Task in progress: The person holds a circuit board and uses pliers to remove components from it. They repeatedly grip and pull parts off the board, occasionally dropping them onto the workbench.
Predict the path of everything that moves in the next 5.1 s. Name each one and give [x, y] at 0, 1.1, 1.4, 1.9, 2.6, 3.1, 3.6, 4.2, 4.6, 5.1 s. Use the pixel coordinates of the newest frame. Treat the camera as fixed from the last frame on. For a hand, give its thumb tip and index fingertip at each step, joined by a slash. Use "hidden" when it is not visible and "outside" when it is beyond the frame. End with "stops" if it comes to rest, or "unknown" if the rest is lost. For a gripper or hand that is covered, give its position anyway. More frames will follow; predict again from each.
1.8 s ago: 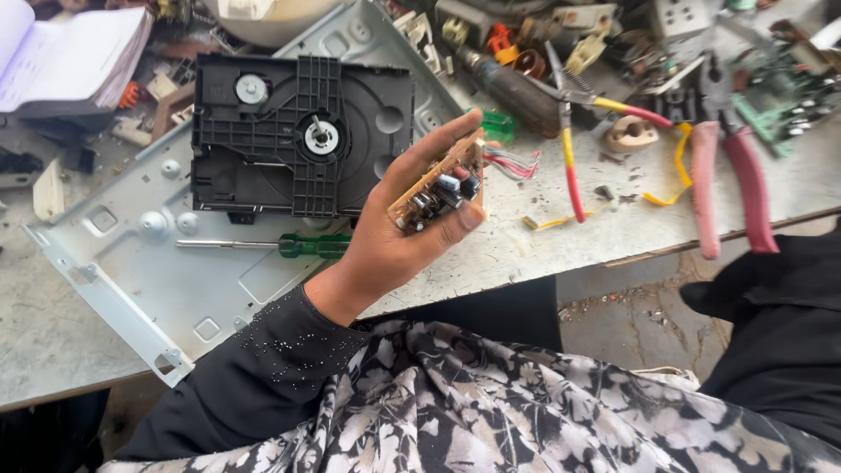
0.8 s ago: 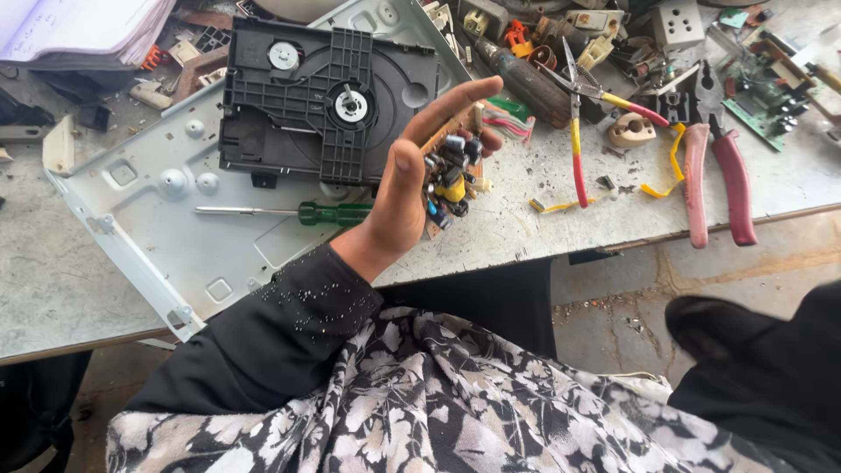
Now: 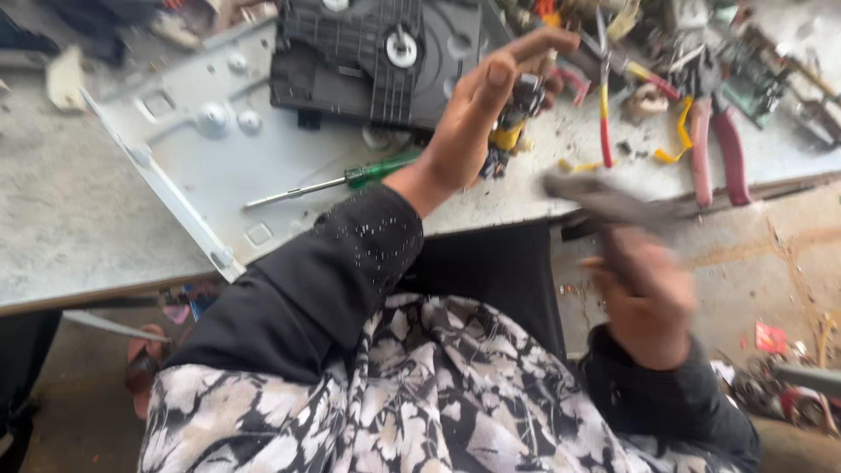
brown circuit board: [510, 118] [473, 94] [469, 93] [489, 97] [513, 116] [491, 103] [484, 106] [497, 109] [476, 95] [483, 99]
claw hammer: [626, 250] [583, 140] stops
green-handled screwdriver: [344, 180] [330, 191] stops
left hand: [494, 69]/[560, 48] [394, 34]/[487, 12] [386, 44]/[466, 2] [419, 84]/[488, 6] [469, 120]/[533, 42] [437, 70]/[501, 17] [435, 82]/[491, 14] [447, 77]/[503, 19] [418, 62]/[476, 2] [430, 65]/[486, 8]
right hand: [584, 259]/[609, 223] [505, 163]/[512, 140] [506, 160]/[516, 145] [517, 152]/[521, 145] [515, 156]/[518, 146] [502, 153]/[517, 151] [530, 146]/[517, 159] [516, 146]/[515, 160] [512, 154]/[524, 143] [510, 151]/[520, 152]

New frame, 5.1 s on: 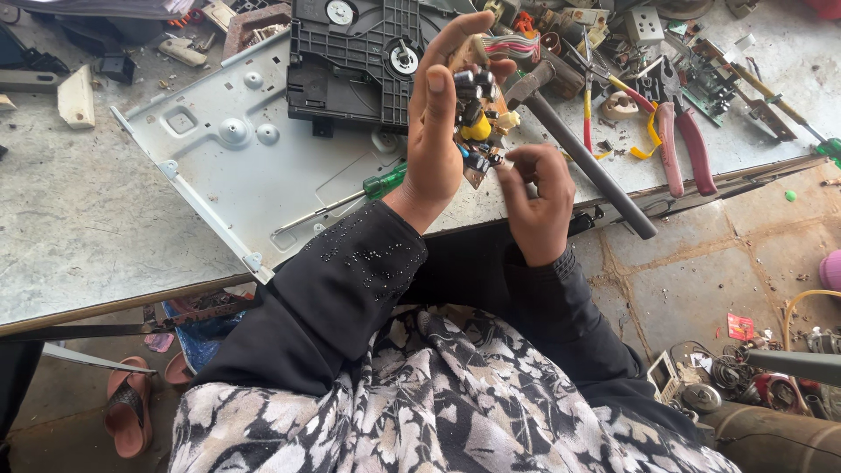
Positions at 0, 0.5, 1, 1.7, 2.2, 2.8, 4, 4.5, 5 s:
brown circuit board: [480, 116] [480, 118] [475, 118] [479, 110] [482, 114] [480, 106] [462, 106] [460, 110] [432, 79]
claw hammer: [578, 151] [578, 151] [578, 151] [578, 151] [589, 127] [564, 210] [570, 146] [580, 157] [580, 157]
left hand: [439, 82]/[485, 34] [440, 80]/[485, 36] [430, 77]/[472, 35] [447, 72]/[483, 31] [467, 64]/[495, 33] [459, 60]/[491, 25] [411, 65]/[448, 20] [389, 57]/[452, 26] [348, 46]/[385, 11]
right hand: [502, 165]/[511, 165] [504, 162]/[511, 162] [488, 169]/[500, 160] [542, 154]/[555, 137] [578, 161]/[594, 129] [564, 227]/[567, 176] [540, 153]/[546, 112] [486, 184]/[501, 174] [486, 220]/[496, 211]

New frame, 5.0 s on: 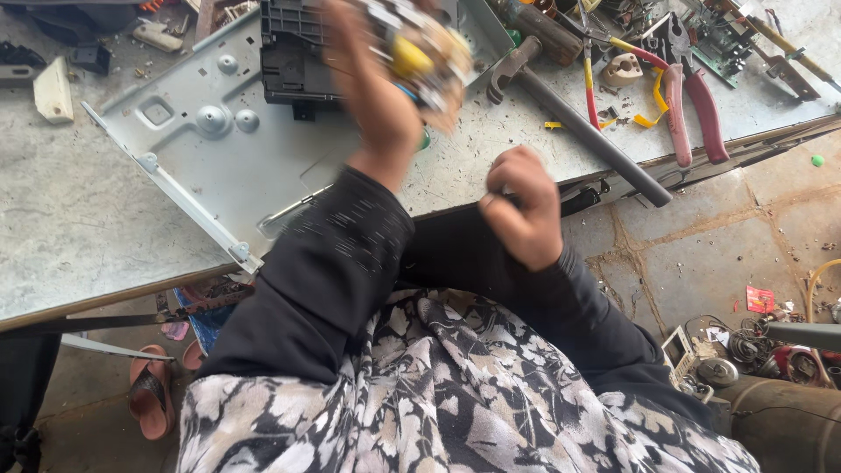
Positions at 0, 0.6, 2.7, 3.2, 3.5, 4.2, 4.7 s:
brown circuit board: [418, 55] [412, 58] [154, 240] [243, 261] [301, 273] [339, 286] [355, 282]
left hand: [327, 25]/outside [280, 9]/outside outside [52, 278]/[134, 185] [131, 281]/[221, 210] [203, 267]/[300, 213] [223, 271]/[323, 214]
right hand: [483, 199]/[493, 189] [515, 174]/[522, 144] outside [382, 285]/[365, 281] [391, 311]/[374, 301] [414, 307]/[416, 258] [420, 277]/[404, 243]

